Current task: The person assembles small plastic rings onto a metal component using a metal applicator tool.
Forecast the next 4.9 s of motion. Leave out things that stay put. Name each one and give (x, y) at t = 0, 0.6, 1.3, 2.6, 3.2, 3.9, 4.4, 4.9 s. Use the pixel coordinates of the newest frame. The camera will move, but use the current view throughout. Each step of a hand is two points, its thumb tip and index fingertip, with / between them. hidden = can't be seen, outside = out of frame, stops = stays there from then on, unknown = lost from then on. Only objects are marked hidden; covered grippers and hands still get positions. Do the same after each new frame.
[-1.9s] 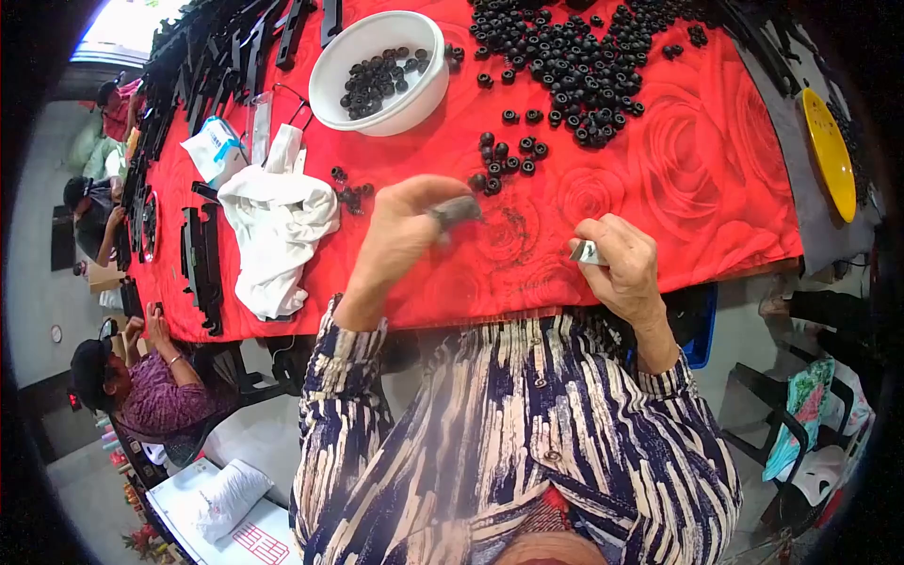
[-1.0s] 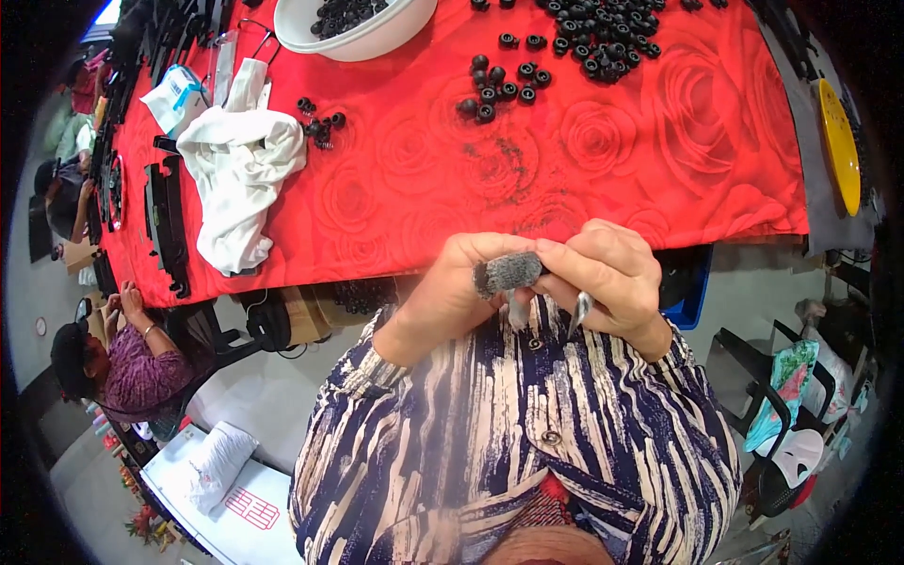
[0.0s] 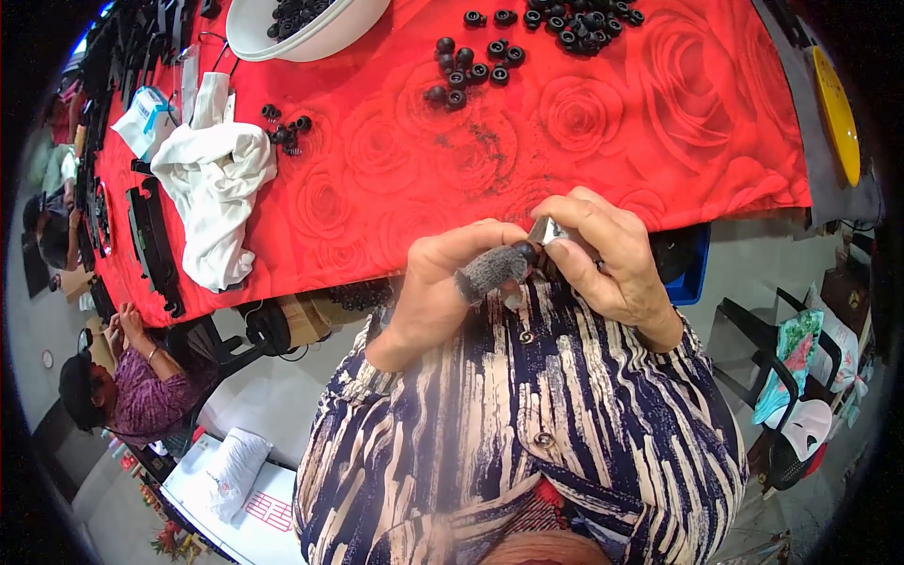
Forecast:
metal blade tool: (547, 232) (544, 238) (542, 239) (535, 228) (534, 227) (545, 280) (596, 199) (576, 195)
small black plastic ring: (525, 253) (532, 257) (528, 254) hidden (521, 243) (520, 239) (319, 51) hidden
right hand: (554, 245)/(546, 216) (552, 257)/(545, 226) (550, 254)/(545, 228) (544, 240)/(538, 219) (546, 237)/(535, 213) (534, 260)/(523, 226) (568, 188)/(579, 176) (560, 189)/(570, 168)

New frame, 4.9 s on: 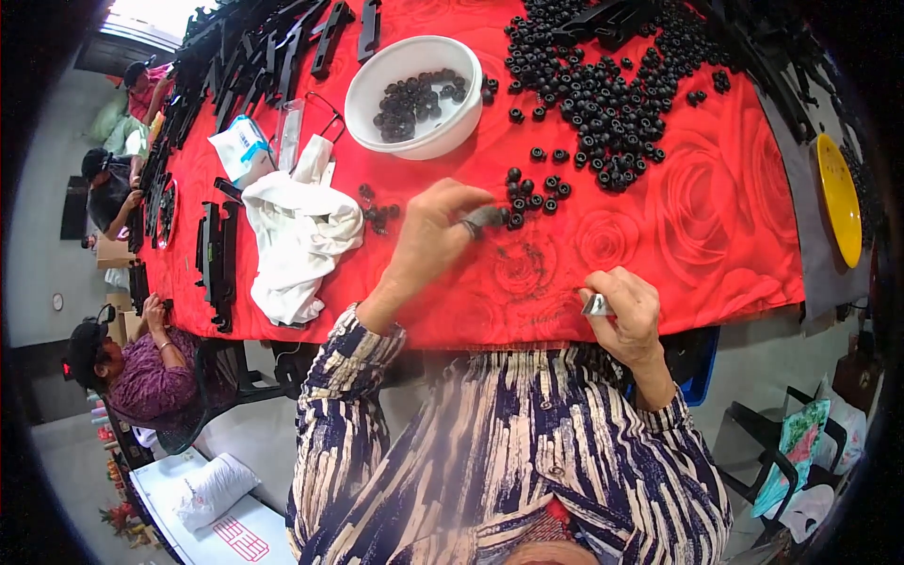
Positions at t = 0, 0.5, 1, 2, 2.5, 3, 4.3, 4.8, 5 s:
metal blade tool: (595, 305) (597, 308) (573, 347) (597, 388) (580, 331) (571, 330) (581, 340) (563, 318) (564, 320)
small black plastic ring: (501, 216) (504, 216) (543, 328) (562, 349) (559, 341) (557, 342) (539, 317) (547, 329) (550, 330)
left hand: (489, 216)/(491, 198) (495, 227)/(502, 213) (527, 325)/(542, 311) (545, 353)/(561, 341) (545, 347)/(561, 332) (543, 348)/(559, 331) (525, 315)/(548, 322) (529, 333)/(548, 316) (530, 331)/(550, 316)
right hand: (583, 299)/(592, 283) (584, 302)/(592, 287) (550, 332)/(546, 306) (559, 365)/(570, 345) (582, 340)/(581, 317) (578, 338)/(575, 319) (576, 349)/(571, 329) (570, 328)/(565, 309) (571, 328)/(568, 314)

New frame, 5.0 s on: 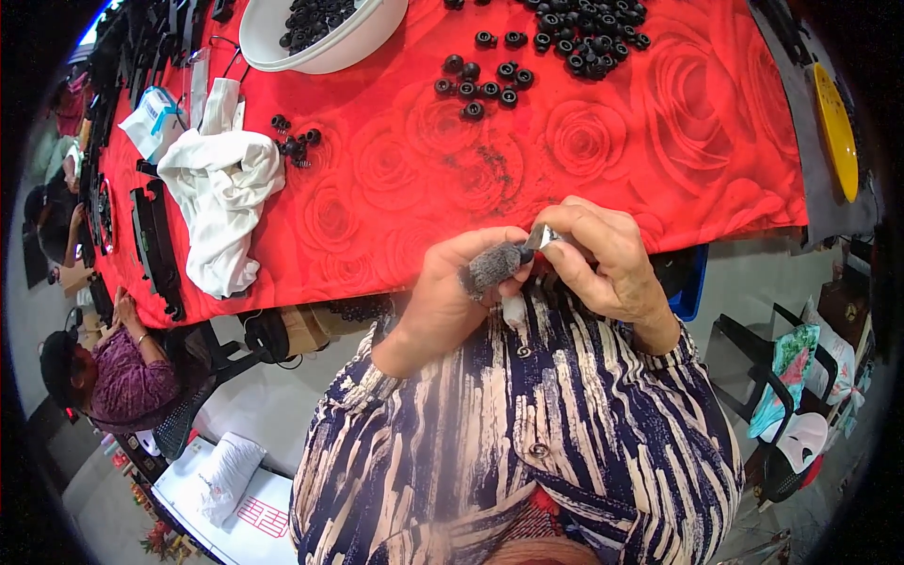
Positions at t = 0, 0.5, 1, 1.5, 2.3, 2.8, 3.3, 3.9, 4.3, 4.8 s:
metal blade tool: (541, 237) (561, 244) (552, 288) (570, 258) (573, 324) (552, 232) (547, 235) (549, 242) (577, 242) (566, 287)
small black plastic ring: (524, 254) (523, 242) (526, 249) (526, 253) (536, 264) (530, 254) (529, 250) (531, 255) (520, 237) (515, 236)
left hand: (498, 256)/(522, 234) (497, 247)/(517, 225) (508, 251)/(528, 235) (503, 269)/(510, 236) (515, 272)/(535, 248) (509, 265)/(529, 237) (506, 256)/(528, 229) (506, 259)/(533, 235) (501, 233)/(523, 232) (494, 240)/(509, 229)
right hand: (551, 247)/(545, 230) (542, 260)/(543, 222) (532, 271)/(536, 246) (522, 267)/(529, 237) (540, 277)/(546, 258) (562, 244)/(554, 216) (555, 246)/(549, 221) (555, 254)/(552, 229) (557, 262)/(555, 227) (535, 251)/(542, 237)

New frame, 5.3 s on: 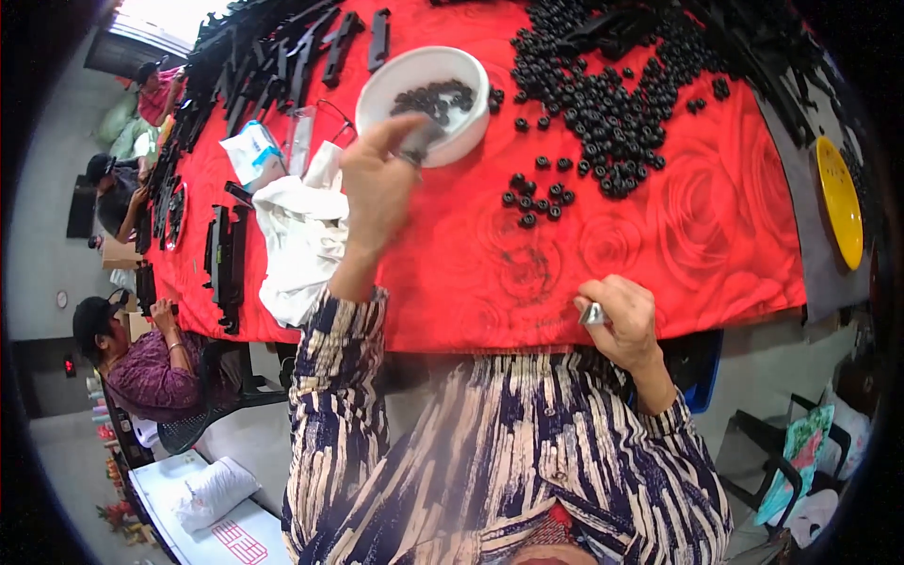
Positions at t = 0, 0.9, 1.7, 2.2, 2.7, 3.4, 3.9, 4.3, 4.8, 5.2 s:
metal blade tool: (593, 314) (589, 318) (592, 338) (601, 368) (599, 392) (582, 328) (580, 331) (580, 333) (606, 329) (592, 326)
small black plastic ring: (527, 220) (547, 225) (555, 316) (567, 349) (569, 344) (570, 339) (568, 338) (569, 341) (554, 317) (559, 322)
left hand: (429, 141)/(432, 122) (541, 229)/(538, 210) (528, 295)/(542, 295) (551, 347)/(568, 343) (548, 350)/(567, 335) (549, 344)/(566, 328) (547, 343)/(567, 328) (547, 343)/(566, 328) (539, 321)/(558, 317) (549, 339)/(555, 313)
right hand: (579, 301)/(588, 295) (576, 311)/(585, 298) (561, 332)/(566, 297) (562, 367)/(564, 337) (569, 360)/(576, 344) (586, 338)/(582, 318) (584, 340)/(581, 320) (583, 342)/(582, 324) (592, 344)/(590, 321) (561, 342)/(567, 322)

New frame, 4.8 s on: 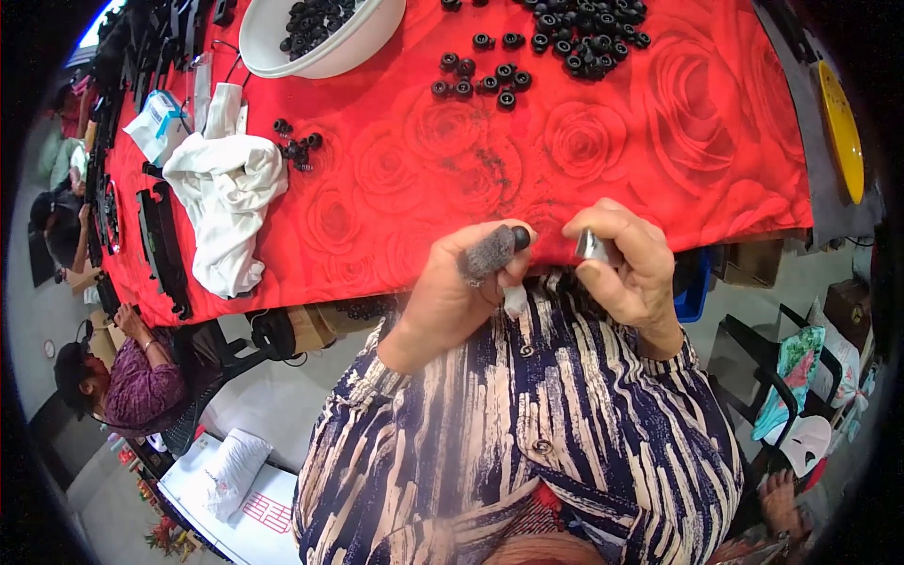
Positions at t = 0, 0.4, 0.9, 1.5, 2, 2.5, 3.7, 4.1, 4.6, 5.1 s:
metal blade tool: (589, 246) (571, 242) (567, 282) (583, 309) (588, 270) (554, 228) (551, 255) (562, 268) (554, 295) (595, 230)
small black plastic ring: (518, 237) (523, 242) (537, 265) (540, 256) (526, 240) (531, 246) (514, 229) (538, 263) (530, 252) (407, 146)
left hand: (500, 239)/(525, 233) (516, 260)/(519, 228) (516, 261)/(531, 254) (515, 266)/(537, 244) (503, 246)/(526, 233) (506, 252)/(530, 234) (492, 226)/(522, 228) (509, 255)/(535, 269) (504, 250)/(529, 257) (383, 149)/(400, 133)
right hand: (572, 265)/(567, 236) (531, 265)/(537, 238) (537, 288)/(535, 250) (545, 271)/(545, 246) (549, 264)/(558, 232) (561, 244)/(556, 212) (556, 267)/(553, 242) (541, 277)/(537, 244) (537, 267)/(537, 244) (570, 212)/(585, 206)

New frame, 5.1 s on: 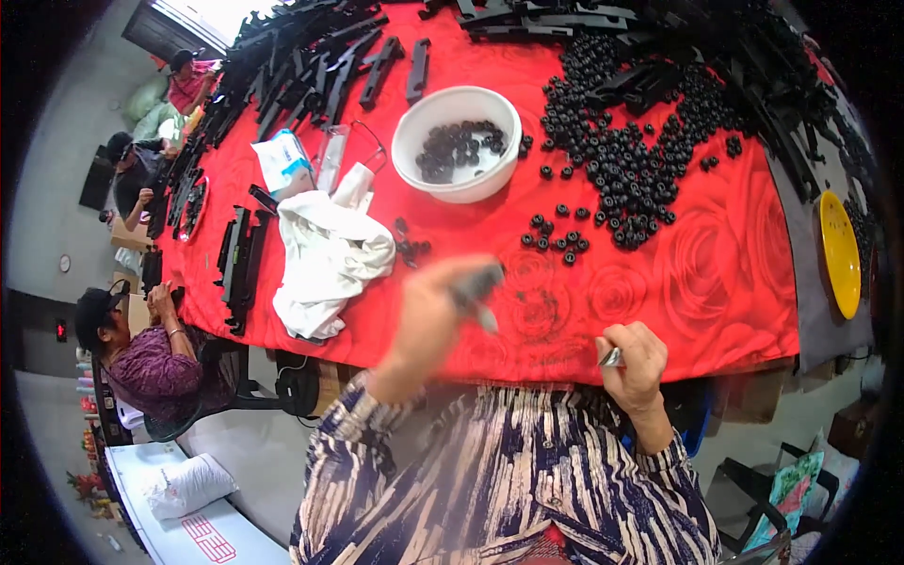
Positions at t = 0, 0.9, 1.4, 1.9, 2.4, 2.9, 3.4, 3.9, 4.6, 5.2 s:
metal blade tool: (612, 357) (605, 350) (610, 370) (594, 399) (597, 411) (590, 430) (589, 369) (579, 365) (578, 367) (577, 358)
small black plastic ring: (528, 240) (535, 238) (552, 322) (559, 397) (559, 389) (564, 380) (560, 373) (565, 374) (564, 375) (558, 365)
left hand: (482, 269)/(494, 261) (526, 237)/(531, 220) (533, 308)/(549, 315) (549, 396)/(558, 400) (545, 378)/(564, 387) (549, 383)/(568, 376) (547, 377)/(564, 366) (545, 377)/(565, 362) (547, 374)/(564, 364) (543, 358)/(561, 357)
right hand: (596, 343)/(607, 338) (595, 340)/(606, 330) (575, 356)/(591, 331) (553, 409)/(556, 385) (553, 403)/(563, 375) (561, 394)/(572, 378) (584, 383)/(587, 359) (579, 375)/(582, 357) (576, 379)/(580, 360) (578, 368)/(580, 352)

